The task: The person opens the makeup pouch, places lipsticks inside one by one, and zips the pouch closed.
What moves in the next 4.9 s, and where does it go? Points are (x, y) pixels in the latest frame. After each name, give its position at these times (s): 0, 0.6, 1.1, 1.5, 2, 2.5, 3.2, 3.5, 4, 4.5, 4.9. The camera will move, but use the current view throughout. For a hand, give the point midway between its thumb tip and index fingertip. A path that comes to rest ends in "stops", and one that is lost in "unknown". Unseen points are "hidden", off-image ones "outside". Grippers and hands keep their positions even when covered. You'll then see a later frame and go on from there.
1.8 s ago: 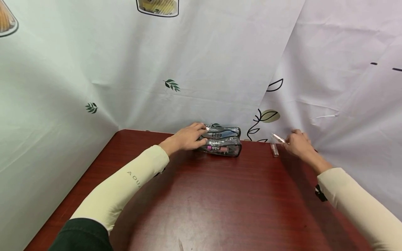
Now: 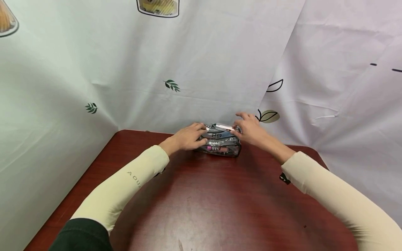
clear rose lipstick tube: (274, 151) (274, 151) (274, 151) (274, 151) (274, 151) (274, 151) (273, 151) (273, 149) (271, 148) (273, 141) (272, 128)
right hand: (230, 131) (224, 131) (229, 131) (238, 131) (258, 133) (270, 136) (275, 148) (275, 154) (278, 157) (278, 148) (278, 134)

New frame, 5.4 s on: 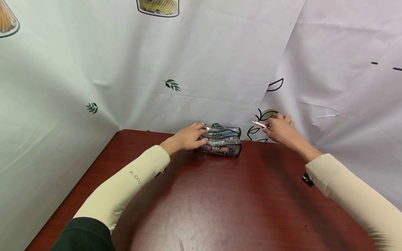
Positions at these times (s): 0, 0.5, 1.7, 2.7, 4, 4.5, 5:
clear rose lipstick tube: (260, 125) (233, 124) hidden hidden hidden hidden hidden
left hand: (206, 135) (206, 136) (205, 136) (213, 133) (220, 138) stops
right hand: (264, 129) (236, 127) (225, 131) (238, 144) (249, 142) (244, 130) (230, 132)

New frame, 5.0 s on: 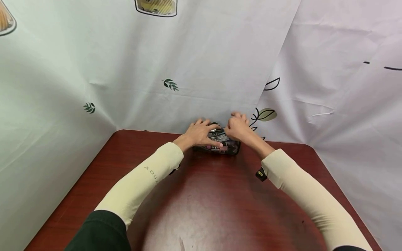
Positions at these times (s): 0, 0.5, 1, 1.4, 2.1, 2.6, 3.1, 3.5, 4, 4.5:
left hand: (219, 137) (209, 135) (209, 135) (209, 135) (213, 130) (216, 135) (216, 131) (213, 130) (193, 128) (183, 133)
right hand: (228, 131) (229, 130) (216, 134) (217, 130) (220, 127) (222, 128) stops

